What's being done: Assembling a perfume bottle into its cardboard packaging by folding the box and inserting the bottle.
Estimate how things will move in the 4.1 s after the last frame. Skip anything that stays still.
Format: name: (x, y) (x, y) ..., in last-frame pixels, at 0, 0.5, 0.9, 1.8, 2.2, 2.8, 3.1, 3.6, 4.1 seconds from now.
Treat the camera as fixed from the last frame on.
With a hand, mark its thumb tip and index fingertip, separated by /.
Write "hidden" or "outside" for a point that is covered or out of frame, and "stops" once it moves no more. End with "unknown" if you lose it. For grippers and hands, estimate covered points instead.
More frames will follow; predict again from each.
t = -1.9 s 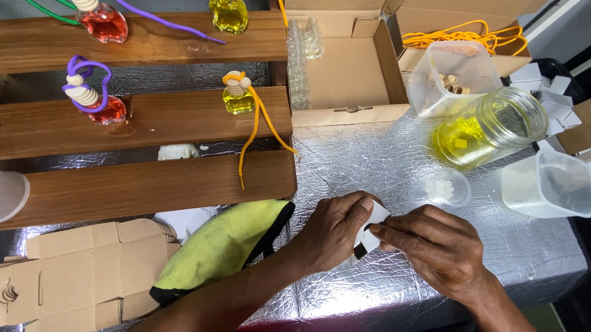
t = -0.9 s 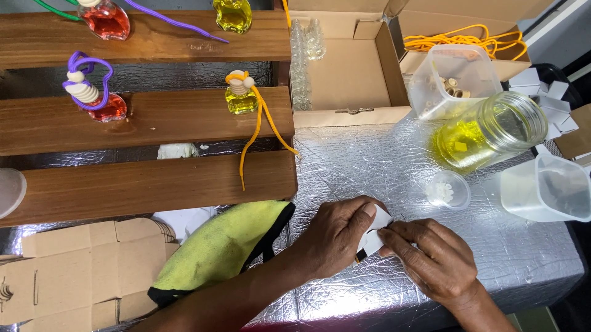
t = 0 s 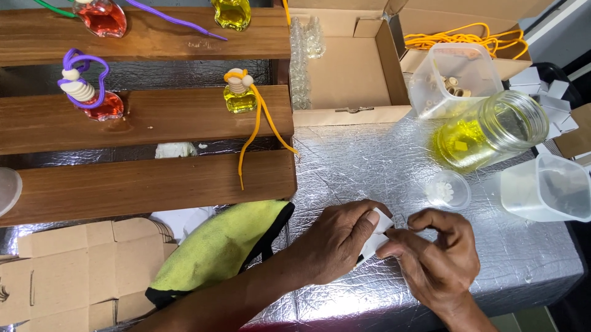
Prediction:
small white cardboard box: (373, 236) (371, 240) (373, 233) (383, 225) (379, 206) (383, 206) (392, 216) (463, 285) outside
left hand: (376, 213)/(389, 223) (376, 218)/(391, 222) (395, 262)/(389, 230) (379, 218)/(379, 179) (370, 204)/(369, 182) (368, 199)/(365, 181) (384, 215)/(375, 186) (396, 302)/(408, 245) outside
right hand: (386, 246)/(390, 231) (377, 247)/(380, 233) (388, 239)/(387, 221) (389, 219)/(389, 196) (385, 205)/(393, 169) (381, 216)/(396, 175) (389, 243)/(407, 187) (428, 316)/(451, 248) outside/(532, 329)

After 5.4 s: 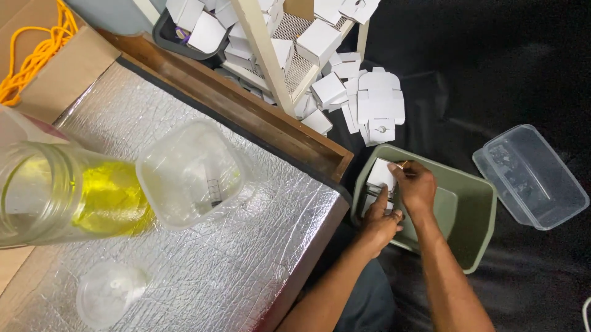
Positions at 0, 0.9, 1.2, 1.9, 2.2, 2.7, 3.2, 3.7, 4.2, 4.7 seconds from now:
small white cardboard box: (382, 175) (360, 188) (360, 188) hidden hidden hidden hidden hidden hidden hidden
yellow-green cloth with black trim: outside outside outside outside outside outside outside outside outside (70, 304)
small empty clear glass bottle: outside outside outside outside outside outside outside (39, 293) hidden hidden
left hand: (398, 211)/(385, 189) (384, 248)/(383, 253) outside outside outside outside outside outside outside outside
right hand: (389, 166)/(397, 167) (428, 201)/(415, 197) (348, 285)/(332, 287) outside outside outside outside outside unknown

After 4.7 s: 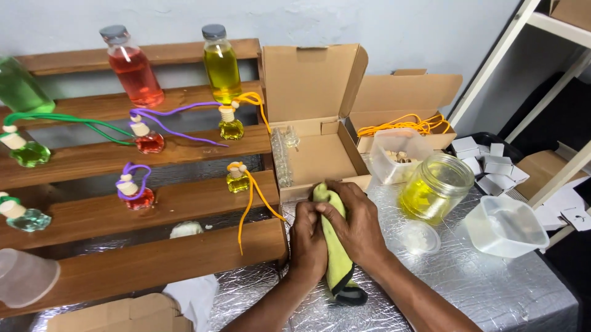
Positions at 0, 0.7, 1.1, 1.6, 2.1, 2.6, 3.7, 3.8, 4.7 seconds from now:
yellow-green cloth with black trim: (336, 242) (348, 250) (340, 246) (338, 251) (344, 252) (343, 249) (341, 250) (351, 249) (358, 233)
left hand: (328, 212)/(325, 208) (351, 231)/(350, 226) (343, 217)/(356, 207) (346, 219)/(358, 220) (350, 222)/(361, 218) (341, 217)/(355, 216) (350, 220)/(360, 240) (355, 218)/(366, 239) (342, 219)/(362, 230)
right hand: (320, 202)/(326, 182) (348, 195)/(351, 213) (340, 204)/(346, 213) (345, 204)/(349, 222) (362, 196)/(362, 224) (367, 193)/(353, 211) (354, 199)/(351, 211) (377, 188)/(361, 208) (391, 183)/(370, 203)

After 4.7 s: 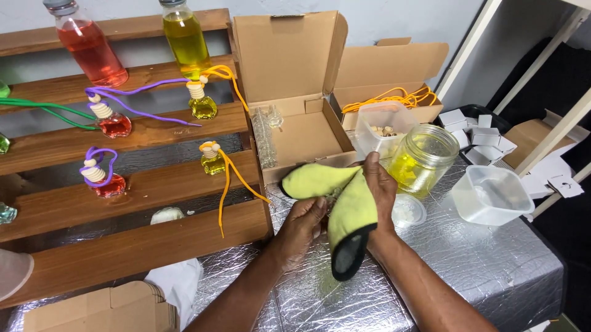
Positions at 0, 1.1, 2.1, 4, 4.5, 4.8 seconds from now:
yellow-green cloth with black trim: (344, 212) (336, 234) (328, 232) (167, 305) stops
left hand: (323, 197)/(344, 207) (328, 191)/(336, 213) (328, 194)/(349, 217) (336, 201)/(330, 206) (335, 203)/(325, 192) (330, 201)/(322, 192)
right hand: (373, 158)/(352, 179) (340, 170)/(333, 193) (320, 180)/(325, 186) unknown

